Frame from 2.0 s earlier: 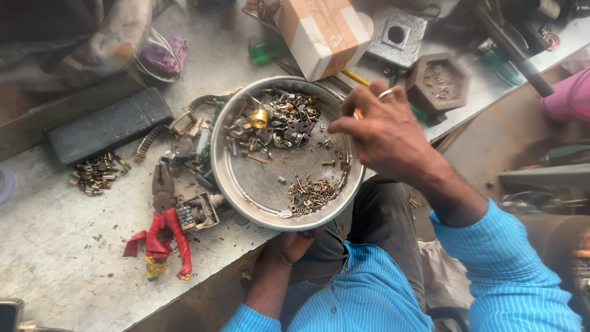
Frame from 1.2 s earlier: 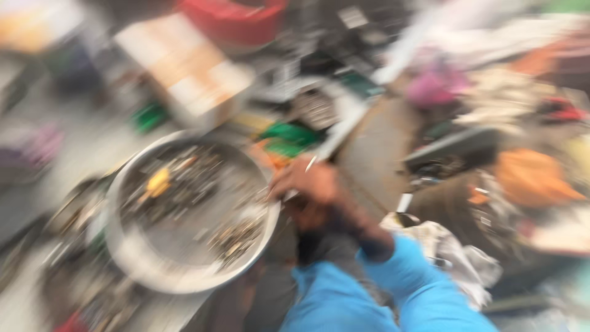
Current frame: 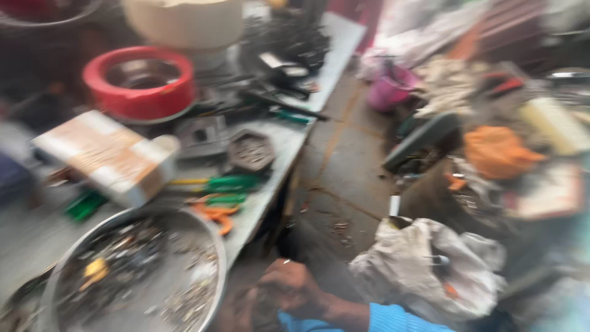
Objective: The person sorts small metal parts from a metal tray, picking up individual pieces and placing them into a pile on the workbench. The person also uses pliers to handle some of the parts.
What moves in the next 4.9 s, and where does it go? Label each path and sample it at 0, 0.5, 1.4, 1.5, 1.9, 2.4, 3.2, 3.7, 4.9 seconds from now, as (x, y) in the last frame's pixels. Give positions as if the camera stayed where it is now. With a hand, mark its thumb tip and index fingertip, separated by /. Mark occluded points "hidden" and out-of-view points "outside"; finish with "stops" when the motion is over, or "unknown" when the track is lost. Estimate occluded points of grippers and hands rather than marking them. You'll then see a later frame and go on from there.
handful of small dark metal parts: hidden hidden hidden hidden hidden (239, 312) (241, 321) (240, 324) (234, 330)
left hand: (255, 289)/(255, 285) (227, 294)/(233, 297) (213, 279)/(219, 292) (228, 283)/(227, 279) (209, 291)/(227, 276) (208, 295)/(225, 271) (224, 293)/(238, 291) (220, 292)/(233, 299) (224, 312)/(240, 306)
right hand: (265, 289)/(264, 282) (239, 271)/(235, 261) (235, 223)/(225, 221) (228, 227)/(220, 225) (253, 269)/(255, 262) (219, 259)/(207, 256) (208, 252)/(174, 254) (203, 248)/(182, 252) (195, 239)/(180, 248)

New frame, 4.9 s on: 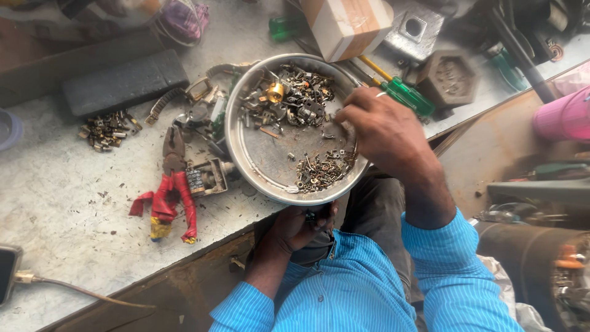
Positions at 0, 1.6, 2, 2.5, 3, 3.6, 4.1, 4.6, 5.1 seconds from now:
left hand: (316, 197)/(330, 203) (310, 186)/(326, 197) (315, 191)/(327, 193) (319, 183)/(341, 177) (318, 180)/(343, 179) (311, 175)/(341, 174) (314, 174)/(343, 170) stops
right hand: (355, 123)/(338, 121) outside (546, 91)/(568, 79) (347, 94)/(330, 79) (341, 115)/(343, 102) (363, 189)/(364, 180) (365, 153)/(358, 146) (324, 120)/(327, 109) (335, 128)/(334, 121)

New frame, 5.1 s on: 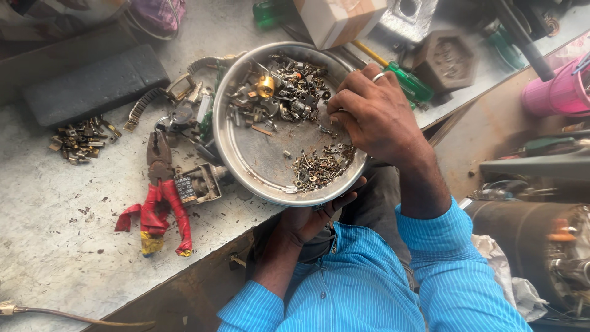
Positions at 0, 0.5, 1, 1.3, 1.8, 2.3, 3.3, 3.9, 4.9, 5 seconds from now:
small brass pin: hidden (344, 121) (356, 130) (357, 138) hidden hidden hidden hidden hidden hidden
right hand: (334, 119)/(332, 111) (351, 118)/(357, 106) (363, 128)/(372, 108) (366, 136)/(375, 118) (373, 193)/(379, 177) (374, 127)/(359, 119) (359, 133)/(340, 130) (353, 108)/(337, 93) (334, 110)/(332, 107) (327, 130)/(326, 125)

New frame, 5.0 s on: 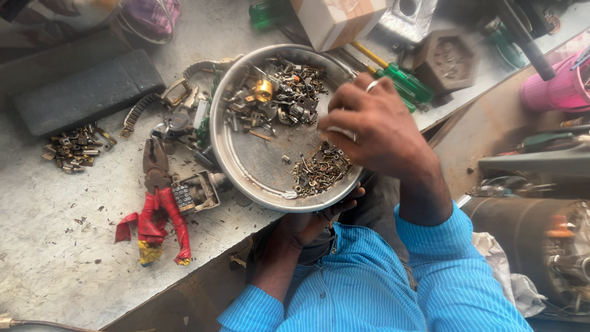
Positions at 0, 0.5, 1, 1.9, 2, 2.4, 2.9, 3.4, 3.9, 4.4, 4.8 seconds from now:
wooden cabinet door: (446, 127) (446, 127) (446, 127) (446, 127) (446, 127) (446, 127) (446, 127) (446, 127) (446, 127) (446, 127) (483, 141)
handful of small dark metal parts: (323, 213) (320, 212) (320, 212) (320, 210) (320, 209) (318, 213) (322, 212) (322, 213) (313, 207) stops
left hand: (314, 174)/(346, 173) (314, 173)/(348, 172) (313, 173)/(348, 174) (312, 177)/(339, 176) (315, 175)/(342, 176) (323, 180)/(330, 188) (325, 184)/(331, 188) (323, 180)/(328, 191) (315, 180)/(311, 196) (310, 184)/(306, 195) (310, 184)/(306, 199)
right hand: (325, 134)/(324, 129) (324, 152)/(322, 143) (324, 152)/(324, 142) (362, 199)/(365, 187) (362, 181)/(363, 174) (302, 158)/(280, 149) (328, 161)/(327, 154) (383, 214)/(383, 207) (321, 148)/(327, 138) (330, 170)/(334, 164) (338, 160)/(345, 151)

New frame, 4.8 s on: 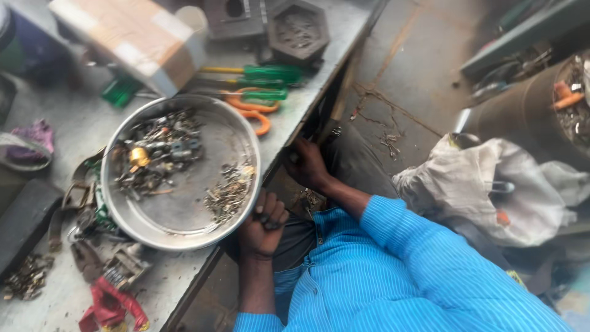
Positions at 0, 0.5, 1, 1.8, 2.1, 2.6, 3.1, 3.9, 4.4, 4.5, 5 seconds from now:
handful of small dark metal parts: (265, 219) (263, 219) (260, 220) (267, 221) (268, 219) (272, 217) (276, 221) (277, 222) (271, 216) stops
small silvery-white metal piece: hidden hidden hidden hidden hidden hidden (200, 135) (208, 118) outside outside hidden
left hand: (254, 197)/(259, 211) (247, 194)/(255, 213) (245, 193)/(253, 213) (249, 194)/(259, 211) (250, 194)/(260, 211) (261, 192)/(269, 208) (265, 191)/(271, 212) (263, 189)/(273, 200) (260, 195)/(269, 208) stops
right hand: (285, 158)/(286, 146) (264, 152)/(263, 142) (258, 156)/(261, 151) (257, 149)/(254, 135) (263, 148)/(260, 135) (277, 197)/(269, 190) (206, 142)/(193, 132) (217, 111)/(215, 106) outside outside outside

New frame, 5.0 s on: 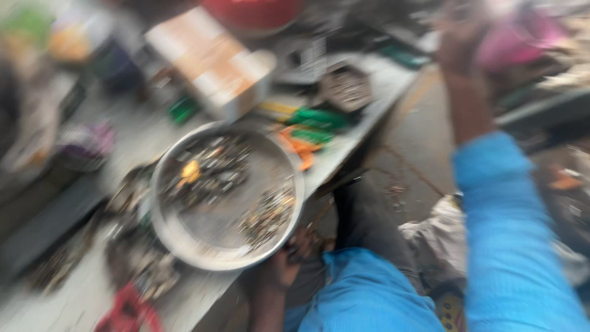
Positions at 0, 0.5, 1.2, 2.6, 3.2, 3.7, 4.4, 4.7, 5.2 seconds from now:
left hand: (281, 226)/(290, 241) (290, 224)/(293, 239) (293, 222)/(295, 239) (277, 214)/(282, 208) (282, 215)/(308, 201) (284, 219)/(307, 206) (293, 222)/(299, 231) stops
right hand: outside (258, 173)/(246, 170) (259, 178)/(254, 172) (201, 284)/(172, 282) (253, 155)/(246, 149) (264, 175)/(259, 169) (317, 208)/(318, 202) (305, 181)/(301, 171) (305, 178)/(303, 165)

